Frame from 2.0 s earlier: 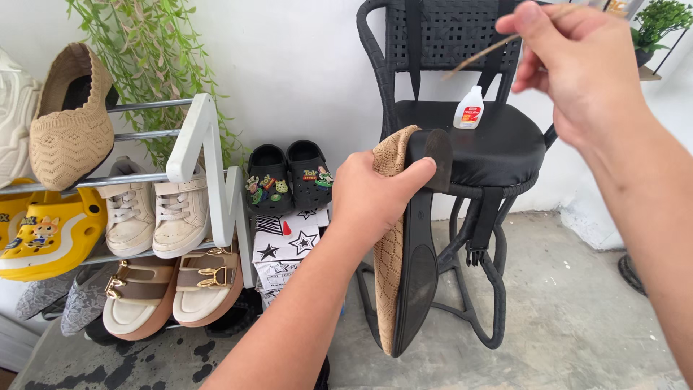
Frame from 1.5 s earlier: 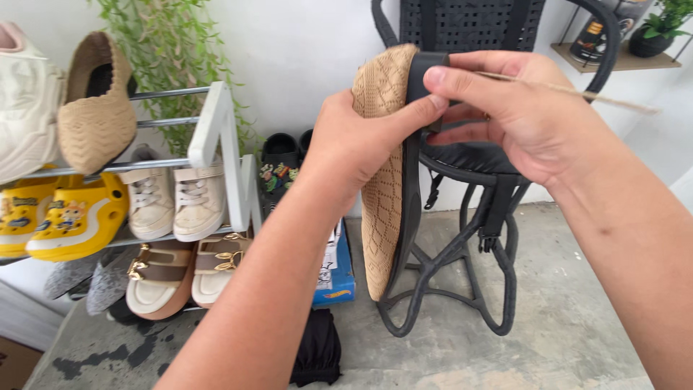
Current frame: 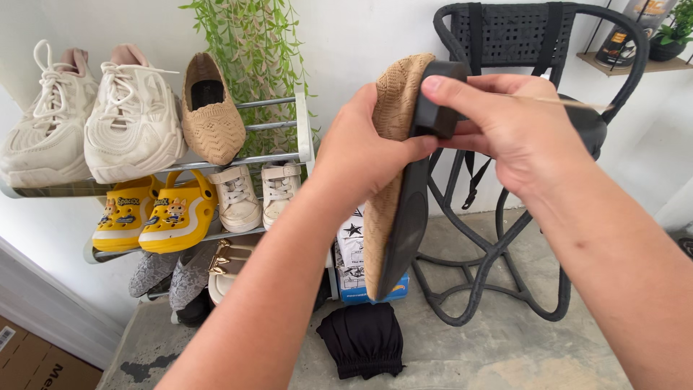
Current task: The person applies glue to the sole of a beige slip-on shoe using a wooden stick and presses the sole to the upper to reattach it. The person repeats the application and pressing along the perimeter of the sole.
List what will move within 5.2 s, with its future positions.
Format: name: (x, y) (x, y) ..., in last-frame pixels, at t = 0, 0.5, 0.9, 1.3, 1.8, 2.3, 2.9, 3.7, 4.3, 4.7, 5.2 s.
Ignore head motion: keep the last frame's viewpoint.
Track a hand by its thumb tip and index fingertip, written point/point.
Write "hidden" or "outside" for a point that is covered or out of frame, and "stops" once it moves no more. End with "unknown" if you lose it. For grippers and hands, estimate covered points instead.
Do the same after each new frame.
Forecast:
beige knit slip-on shoe: (401, 173) (410, 174) (415, 169) (404, 174) (412, 168) (456, 168) (473, 106) (496, 123) (500, 134) (500, 141) (503, 142)
thin wooden stick: (547, 101) (608, 99) (616, 114) (590, 123) (609, 131) (626, 87) (653, 11) (581, 16) (572, 32) (567, 44) (557, 46)
left hand: (434, 146)/(394, 115) (417, 95)/(416, 112) (422, 95)/(420, 109) (445, 146)/(391, 95) (433, 165)/(394, 108) (461, 82)/(490, 108) (500, 29)/(496, 47) (506, 48)/(500, 62) (509, 66)/(501, 80) (504, 74)/(502, 86) (504, 77)/(503, 90)
right hand: (436, 82)/(437, 86) (467, 77)/(453, 83) (479, 78)/(461, 84) (470, 87)/(470, 95) (461, 115)/(452, 115) (566, 62)/(505, 68) (688, 5)/(656, 16) outside/(602, 10) (567, 29)/(556, 50) (565, 32)/(552, 52) (553, 36)/(546, 58)

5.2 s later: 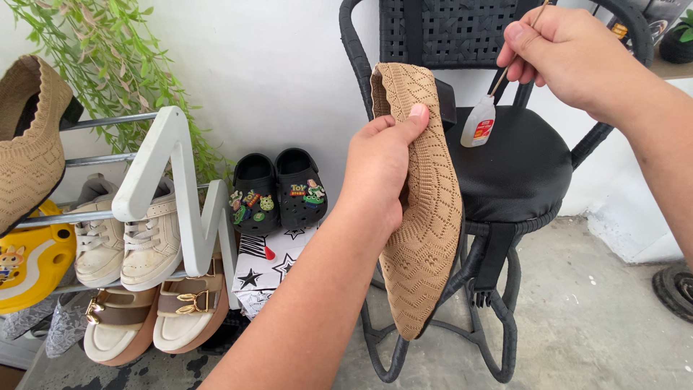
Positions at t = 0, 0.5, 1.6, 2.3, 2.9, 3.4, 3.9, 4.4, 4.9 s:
beige knit slip-on shoe: (422, 197) (417, 203) (408, 200) (413, 207) (420, 203) (448, 178) (460, 179) (437, 171) (461, 185)
thin wooden stick: (522, 43) (513, 52) (475, 42) (487, 35) (471, 38) (556, 100) (573, 98) (570, 98) (580, 83)
left hand: (421, 105)/(426, 120) (415, 115)/(418, 129) (416, 112)/(423, 131) (426, 118)/(431, 140) (405, 111)/(414, 124) (403, 96)/(414, 105) (410, 95)/(423, 102) (391, 86)/(412, 93) (409, 94)/(432, 103)
right hand: (514, 28)/(509, 59) (523, 3)/(513, 41) outside/(516, 20) outside/(503, 6) outside/(496, 10) (511, 88)/(495, 104) (498, 86)/(487, 96) (488, 75)/(480, 87) (488, 89)/(469, 97)

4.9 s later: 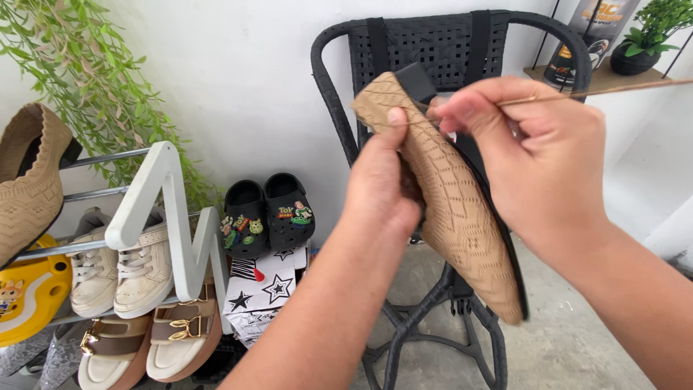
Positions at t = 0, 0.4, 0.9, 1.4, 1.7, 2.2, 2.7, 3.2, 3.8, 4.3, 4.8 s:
beige knit slip-on shoe: (448, 195) (432, 215) (434, 203) (405, 204) (400, 214) (402, 214) (402, 213) (403, 214) (405, 221) stops
thin wooden stick: (541, 99) (546, 65) (541, 93) (512, 40) (496, 52) (487, 50) (477, 63) (477, 56) (497, 44) (468, 52) (458, 62)
left hand: (393, 108)/(418, 115) (394, 129)/(411, 138) (390, 116)/(410, 124) (380, 115)/(396, 131) (374, 121)/(385, 136) (377, 122)/(386, 137) (379, 124)/(388, 137) (379, 125)/(387, 137) (384, 128)/(392, 142) stops
right hand: (456, 106)/(439, 113) (527, 44)/(508, 63) (480, 79)/(470, 90) outside/(541, 34) outside/(510, 31) (492, 6)/(485, 39) (459, 59)/(461, 84) (474, 20)/(471, 49) outside/(516, 19) (526, 3)/(496, 38) (485, 19)/(467, 57)

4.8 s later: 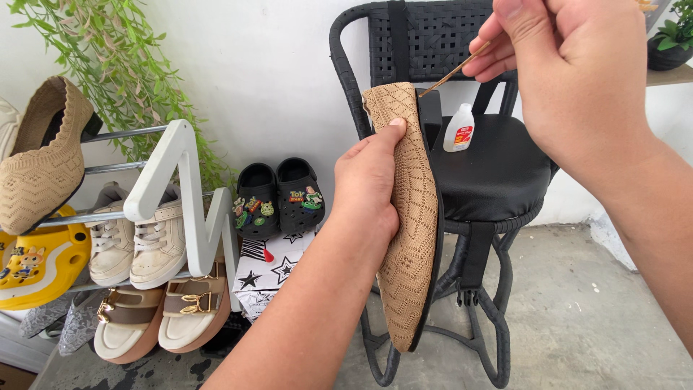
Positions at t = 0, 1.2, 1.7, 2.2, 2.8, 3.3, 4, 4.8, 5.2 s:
beige knit slip-on shoe: (414, 211) (433, 214) (432, 203) (412, 190) (438, 131) (453, 104) (490, 117) (407, 158) (444, 109)
thin wooden stick: (484, 47) (552, 113) (565, 117) (569, 99) (572, 84) (568, 91) (632, 102) (521, 99) (550, 117)
left hand: (398, 119)/(405, 132) (397, 115)/(410, 126) (395, 103)/(410, 115) (400, 88)/(429, 114) (492, 129)/(454, 77) (463, 127)/(424, 69) outside/(321, 4) (327, 13)/(349, 11) (451, 122)/(439, 67)
right hand: outside/(493, 42) (433, 107)/(434, 111) (474, 116)/(472, 126) outside/(610, 7) (520, 78)/(506, 52) (497, 76)/(508, 55) (573, 41)/(567, 47) (459, 108)/(450, 82) (532, 71)/(521, 68)

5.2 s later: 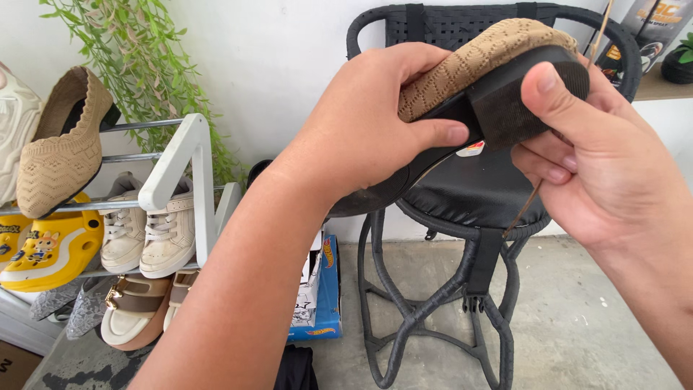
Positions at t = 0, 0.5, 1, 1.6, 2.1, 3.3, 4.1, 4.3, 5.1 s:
beige knit slip-on shoe: (460, 108) (449, 102) (448, 120) (463, 111) (434, 120) (450, 136) (419, 154) (361, 133) (388, 15)
thin wooden stick: (568, 119) (554, 118) (572, 101) (567, 131) (542, 119) (502, 29) (399, 49) (512, 95) (543, 55)
left hand: (467, 122)/(457, 66) (440, 118)/(427, 91) (432, 68)/(442, 97) (447, 64)/(443, 70) (451, 95)/(399, 48) (432, 103)/(397, 99) (348, 71)/(349, 73) (273, 50)/(281, 69) (344, 4)/outside
right hand: (552, 72)/(540, 69) (504, 74)/(521, 70) (564, 58)/(540, 71) (591, 67)/(546, 76) (530, 17)/(516, 44) (444, 52)/(454, 54) (381, 114)/(376, 114) (438, 44)/(424, 63) outside/(571, 29)

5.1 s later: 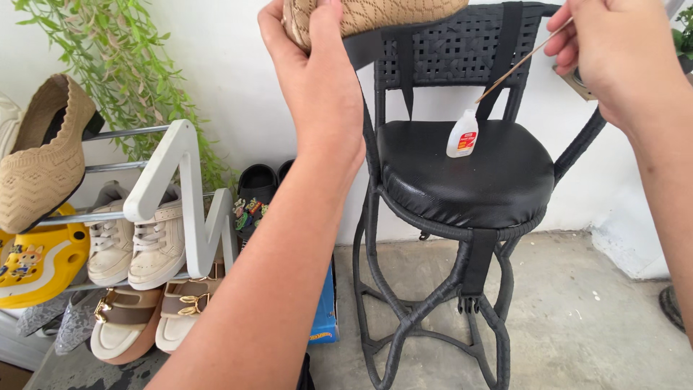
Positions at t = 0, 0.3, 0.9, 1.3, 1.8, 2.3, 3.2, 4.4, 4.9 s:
beige knit slip-on shoe: (374, 16) (379, 26) (384, 47) (386, 54) (382, 64) (383, 64) (380, 65) (381, 69) (381, 73)
thin wooden stick: (531, 54) (518, 56) (507, 52) (509, 53) (516, 54) (487, 15) (416, 35) (415, 41) (388, 44)
left hand: (327, 6)/outside (330, 19)/(316, 15) (338, 40)/(328, 41) (337, 45)/(328, 49) (329, 55)/(323, 61) (322, 62)/(318, 65) (319, 64)/(317, 71) (322, 65)/(321, 74) (328, 60)/(328, 71)
right hand: outside/(558, 28) outside/(531, 38) (485, 50)/(485, 80) (506, 15)/(505, 58) outside/(530, 38) outside outside/(441, 13) outside/(428, 19) outside/(398, 17)

